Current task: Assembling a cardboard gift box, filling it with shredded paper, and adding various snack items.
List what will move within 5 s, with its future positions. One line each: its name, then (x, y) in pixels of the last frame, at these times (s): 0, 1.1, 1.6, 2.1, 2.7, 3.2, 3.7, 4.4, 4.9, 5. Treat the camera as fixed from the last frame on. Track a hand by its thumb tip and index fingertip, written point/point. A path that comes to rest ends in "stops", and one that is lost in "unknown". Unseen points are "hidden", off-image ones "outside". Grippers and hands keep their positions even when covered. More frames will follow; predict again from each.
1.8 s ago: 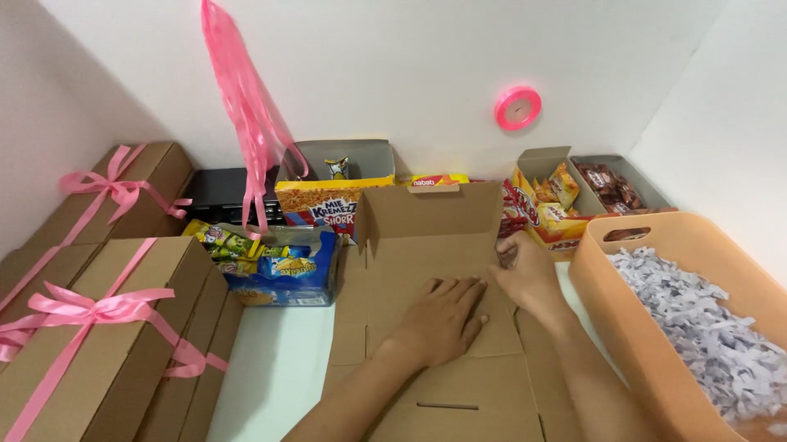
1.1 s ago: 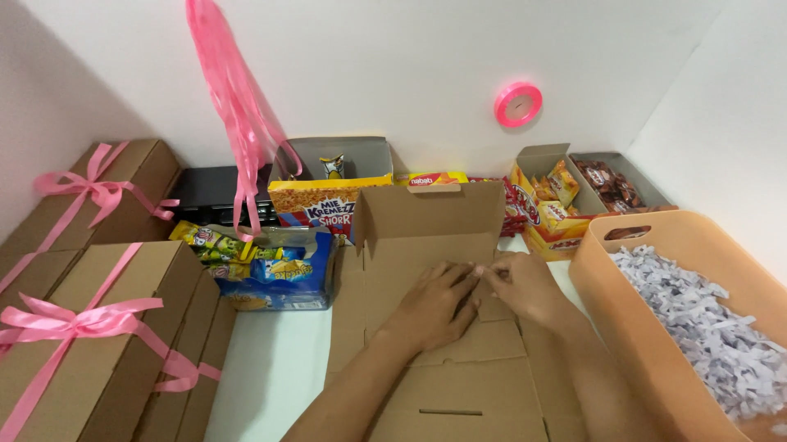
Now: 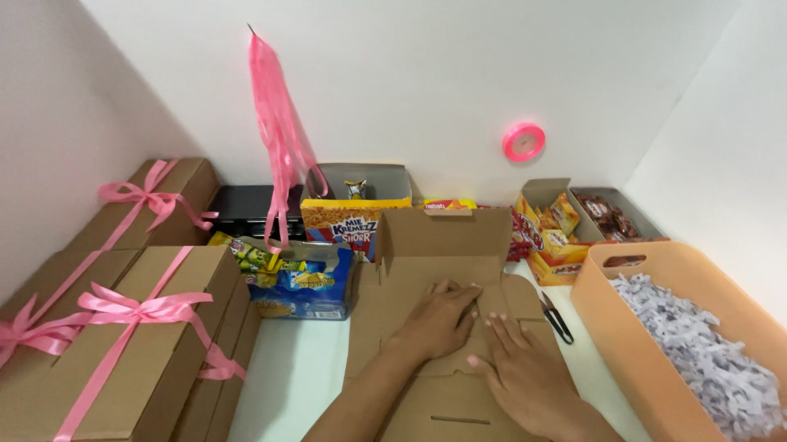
right hand: (472, 362)/(487, 322) (470, 341)/(484, 308) (466, 320)/(478, 289) (474, 317)/(480, 293) (476, 316)/(478, 292) (487, 358)/(487, 329) (493, 356)/(489, 325) (497, 341)/(485, 314) (485, 317)/(478, 295) (490, 327)/(480, 299)

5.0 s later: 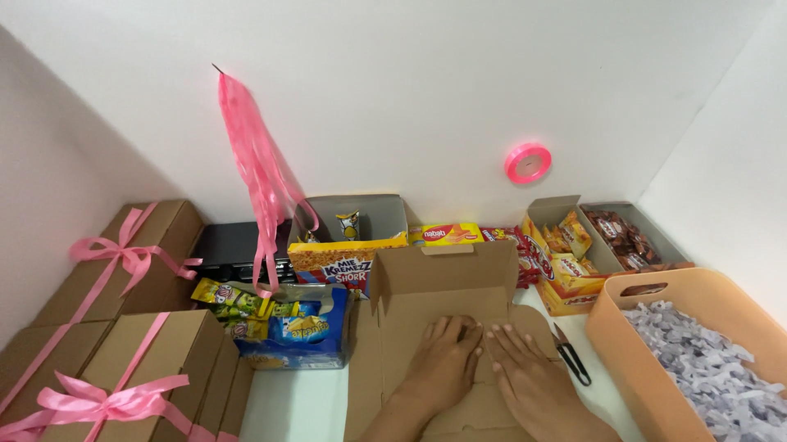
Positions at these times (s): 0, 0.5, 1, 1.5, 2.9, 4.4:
right hand: (498, 366)/(486, 333) (494, 349)/(487, 321) (502, 372)/(490, 341) (505, 401)/(499, 370) (516, 407)/(502, 372) (495, 359)/(483, 331)

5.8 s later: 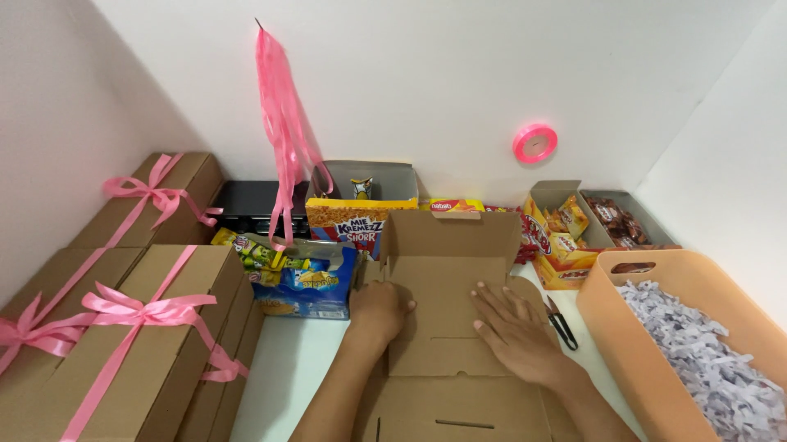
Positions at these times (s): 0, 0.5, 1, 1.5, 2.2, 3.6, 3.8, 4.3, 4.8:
left hand: (412, 302)/(391, 303) (405, 294)/(384, 279) (395, 283)/(389, 266) (395, 292)/(386, 266) (392, 259)/(376, 268) (395, 310)/(391, 297) (394, 311)/(394, 296) stops
right hand: (478, 323)/(472, 292) (509, 324)/(500, 292) (482, 330)/(495, 290) (481, 330)/(493, 290) (481, 329)/(491, 290) (471, 325)/(474, 292) (473, 327)/(472, 292) (448, 329)/(449, 305) (382, 390)/(413, 365)

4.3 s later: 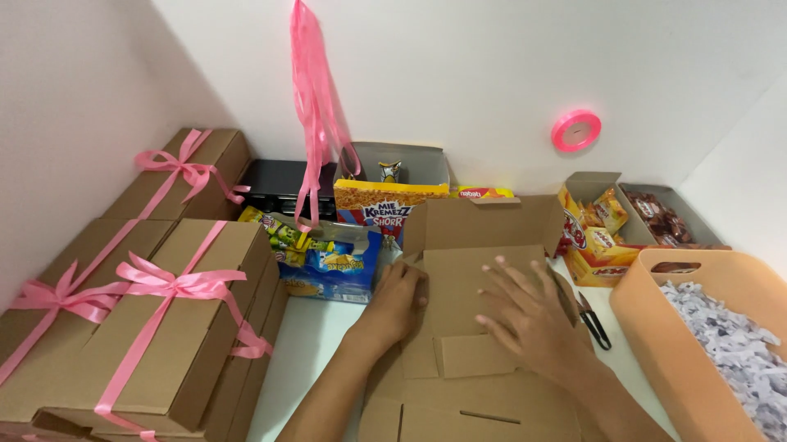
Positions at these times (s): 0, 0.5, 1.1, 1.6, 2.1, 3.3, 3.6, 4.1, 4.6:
left hand: (418, 300)/(425, 282) (418, 297)/(423, 279) (401, 297)/(421, 277) (395, 301)/(420, 275) (402, 308)/(412, 288) (425, 280)/(438, 270) (433, 282)/(443, 275) (448, 311)/(452, 289) (449, 336)/(440, 279)
right hand: (479, 320)/(481, 295) (411, 378)/(443, 354) (429, 330)/(443, 315) (431, 327)/(439, 316) (428, 328)/(424, 317) (448, 296)/(463, 308) (452, 304)/(462, 311) (454, 307)/(445, 305) (460, 328)/(444, 313)

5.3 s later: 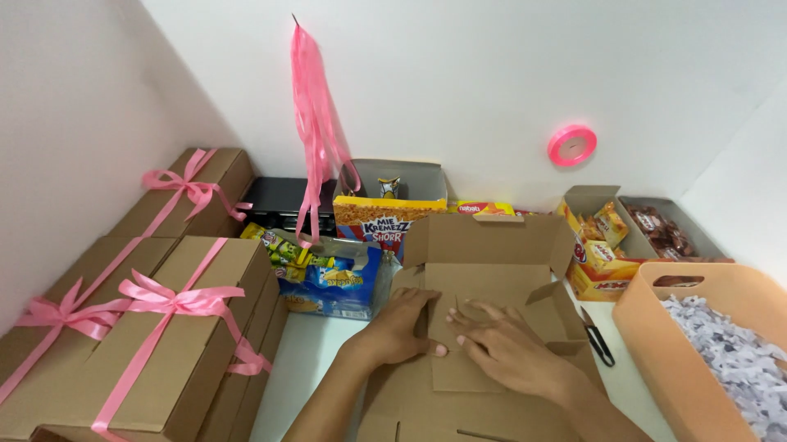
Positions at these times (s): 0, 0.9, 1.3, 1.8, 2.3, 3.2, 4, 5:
left hand: (445, 354)/(439, 295) (443, 351)/(422, 293) (445, 375)/(421, 288) (447, 377)/(422, 288) (447, 369)/(423, 286) (446, 373)/(432, 290) stops
right hand: (461, 339)/(448, 321) (452, 352)/(437, 336) (443, 322)/(426, 302) (449, 349)/(425, 347) (440, 338)/(432, 304) (464, 367)/(443, 339) (470, 356)/(449, 335) (460, 323)/(446, 299)

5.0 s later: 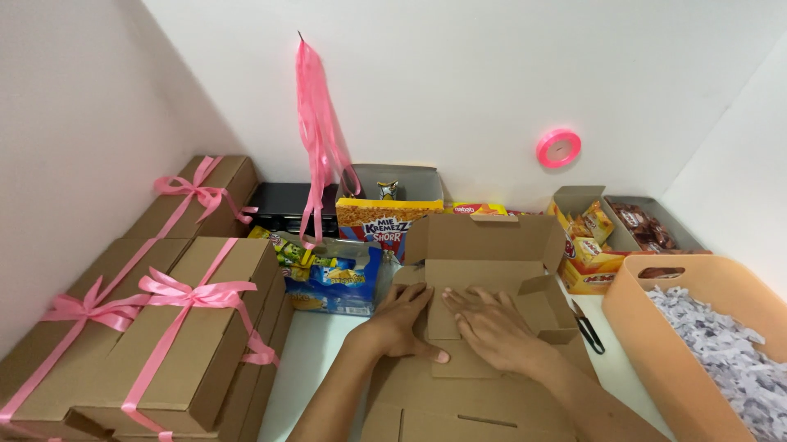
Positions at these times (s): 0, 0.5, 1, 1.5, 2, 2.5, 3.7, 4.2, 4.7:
right hand: (458, 316)/(444, 295) (465, 349)/(451, 328) (453, 351)/(440, 327) (433, 338)/(429, 298) (449, 308)/(440, 289) (466, 340)/(449, 335) (439, 338)/(432, 343) (453, 324)/(440, 301) (459, 306)/(443, 289)

